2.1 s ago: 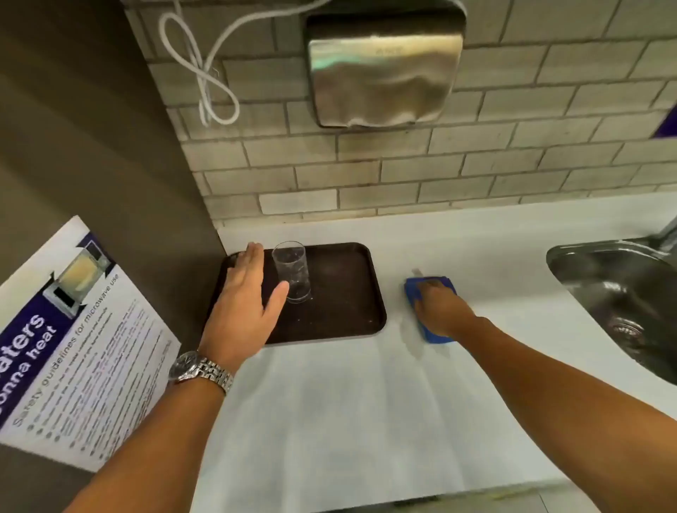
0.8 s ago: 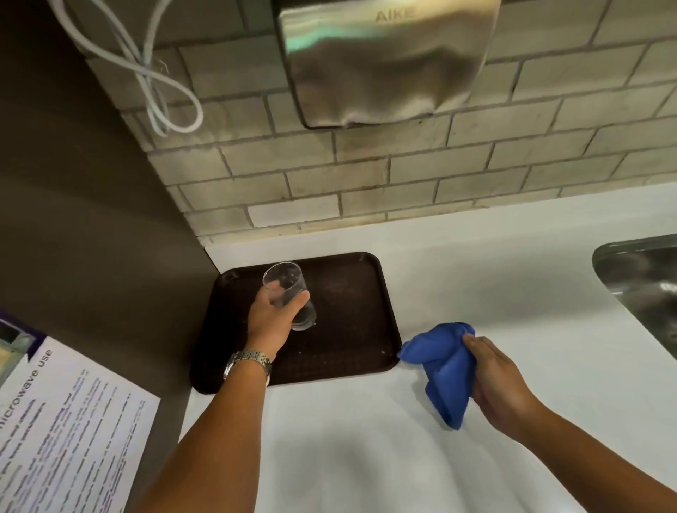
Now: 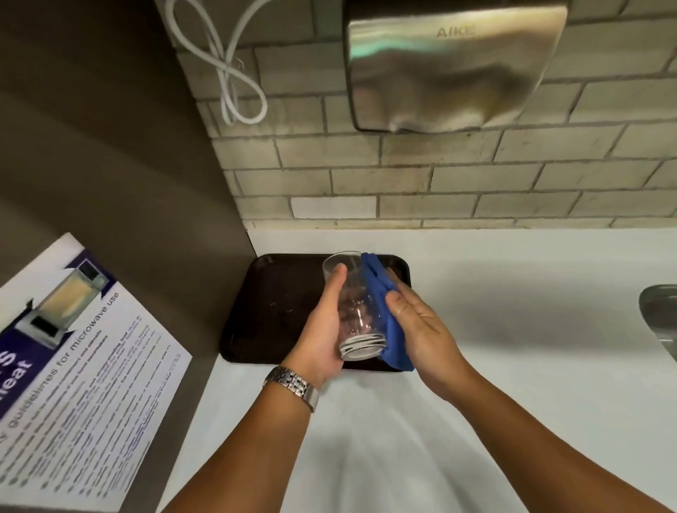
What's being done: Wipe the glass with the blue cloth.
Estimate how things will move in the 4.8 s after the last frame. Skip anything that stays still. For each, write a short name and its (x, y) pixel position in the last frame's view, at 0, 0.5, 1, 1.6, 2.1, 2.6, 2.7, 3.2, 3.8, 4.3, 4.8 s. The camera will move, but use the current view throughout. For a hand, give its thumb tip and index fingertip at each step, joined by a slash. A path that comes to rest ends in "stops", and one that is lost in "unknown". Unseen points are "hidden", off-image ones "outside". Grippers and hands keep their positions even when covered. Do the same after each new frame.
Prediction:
clear drinking glass: (353, 307) (349, 309) (358, 314) (352, 324) (360, 312) (361, 315) (362, 313) (369, 306) (372, 303) (371, 318) (380, 322)
blue cloth: (385, 312) (363, 309) (364, 288) (369, 301) (391, 325) (388, 321) (391, 323) (398, 318) (406, 343) (393, 319) (396, 285)
left hand: (350, 269)/(381, 289) (342, 267)/(377, 291) (353, 267)/(381, 287) (359, 281)/(358, 289) (365, 274)/(361, 278) (346, 268)/(387, 290) (349, 267)/(389, 290) (359, 262)/(392, 285) (358, 261)/(395, 286) (354, 280)/(397, 298) (377, 282)/(380, 296)
right hand: (389, 298)/(376, 275) (375, 327)/(357, 294) (377, 296)/(359, 268) (372, 297)/(358, 259) (388, 295)/(377, 263) (394, 319)/(373, 289) (396, 319)/(374, 291) (406, 311)/(391, 279) (409, 315)/(403, 283) (402, 323)/(377, 294) (402, 309)/(381, 273)

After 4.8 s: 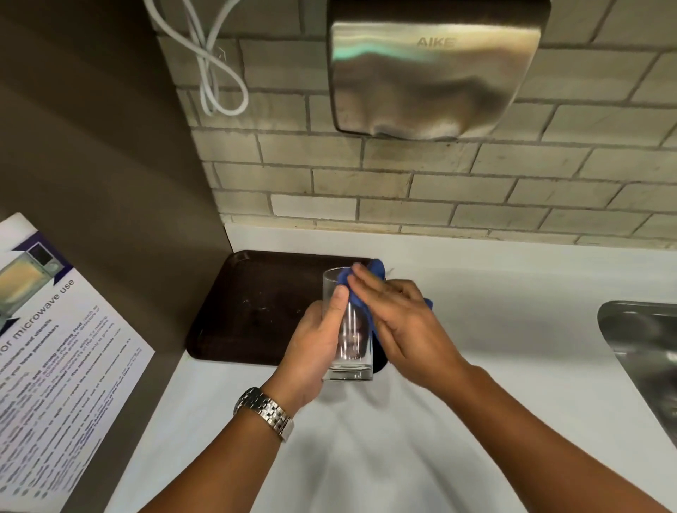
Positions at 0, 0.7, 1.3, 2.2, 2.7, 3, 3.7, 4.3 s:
clear drinking glass: (348, 324) (349, 313) (341, 312) (338, 301) (337, 310) (332, 300) (323, 299) (345, 303)
blue cloth: (366, 288) (375, 313) (360, 304) (364, 334) (348, 301) (363, 351) (347, 309) (363, 301)
left hand: (346, 283)/(352, 298) (342, 271)/(353, 286) (328, 272)/(361, 290) (312, 266)/(354, 282) (312, 278)/(350, 291) (307, 259)/(341, 285) (315, 264)/(339, 282) (337, 262)/(357, 275)
right hand: (371, 311)/(352, 274) (379, 293)/(370, 263) (370, 297)/(362, 265) (368, 307)/(359, 276) (365, 321)/(350, 289) (381, 316)/(364, 295) (358, 326)/(350, 286) (359, 298)/(349, 263)

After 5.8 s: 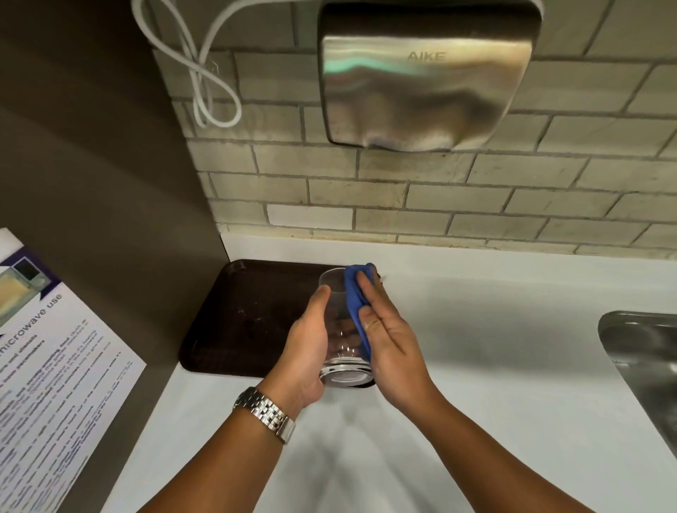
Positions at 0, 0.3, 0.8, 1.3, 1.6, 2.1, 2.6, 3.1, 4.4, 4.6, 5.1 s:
blue cloth: (358, 305) (354, 306) (372, 329) (352, 310) (360, 345) (359, 342) (366, 355) (364, 333) (372, 326) (374, 333) (375, 341)
left hand: (329, 283)/(355, 301) (346, 286)/(358, 299) (346, 290)/(361, 304) (339, 293)/(362, 310) (324, 295)/(350, 311) (329, 297)/(344, 306) (336, 290)/(348, 304) (324, 292)/(351, 310) (356, 292)/(353, 299) stops
right hand: (367, 313)/(361, 280) (361, 313)/(352, 281) (374, 311)/(368, 280) (363, 319)/(354, 287) (364, 327)/(352, 300) (364, 330)/(355, 298) (370, 323)/(362, 295) (367, 314)/(361, 283) (371, 304)/(366, 274) (374, 309)/(370, 281) (375, 306)/(365, 285)

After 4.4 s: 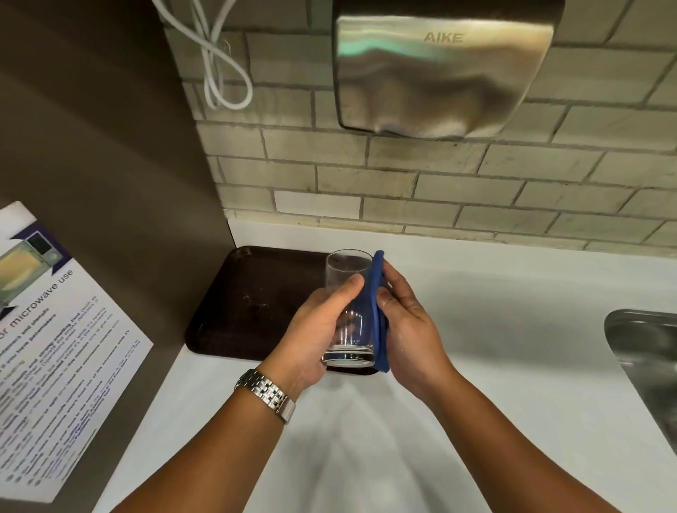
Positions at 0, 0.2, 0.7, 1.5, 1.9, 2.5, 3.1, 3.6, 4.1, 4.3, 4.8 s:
clear drinking glass: (349, 309) (349, 313) (353, 314) (358, 294) (341, 297) (348, 328) (343, 314) (323, 303) (327, 310) (336, 312) (347, 325)
blue cloth: (378, 313) (379, 320) (379, 328) (351, 385) (367, 353) (373, 312) (369, 356) (377, 357) (343, 321) (355, 319) (370, 320)
left hand: (362, 279)/(359, 286) (354, 281)/(349, 291) (359, 279)/(348, 289) (370, 276)/(354, 273) (340, 265)/(345, 276) (348, 292)/(363, 298) (338, 278)/(352, 298) (296, 260)/(335, 288) (311, 269)/(364, 298) (322, 269)/(366, 289) (337, 284)/(366, 301)
right hand: (376, 291)/(372, 261) (380, 296)/(377, 268) (381, 294)/(372, 273) (367, 325)/(338, 323) (375, 316)/(361, 292) (373, 302)/(369, 270) (373, 321)/(359, 301) (387, 328)/(378, 303) (367, 357)/(328, 327) (374, 332)/(341, 295) (383, 310)/(364, 285)

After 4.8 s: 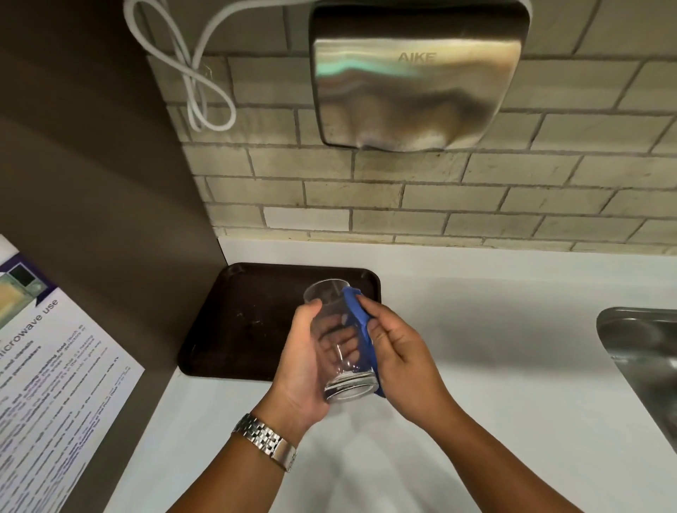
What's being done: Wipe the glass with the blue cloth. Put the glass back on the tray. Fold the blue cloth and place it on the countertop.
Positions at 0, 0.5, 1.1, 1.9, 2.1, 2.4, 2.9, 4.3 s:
clear drinking glass: (340, 341) (338, 330) (315, 339) (284, 297) stops
blue cloth: (363, 333) (349, 409) (371, 371) (370, 360) (366, 351) (357, 334) (348, 350) (402, 362)
left hand: (328, 299)/(359, 314) (348, 295)/(354, 312) (330, 318)/(317, 310) (291, 299)/(256, 277) (324, 309)/(327, 301) (349, 315)/(359, 314) (309, 318)/(321, 315) (385, 321)/(390, 332)
right hand: (375, 323)/(355, 298) (368, 354)/(344, 340) (387, 339)/(372, 329) (379, 336)/(373, 324) (375, 333)/(367, 319) (371, 319)/(361, 304) (386, 309)/(374, 296) (439, 385)/(440, 383)

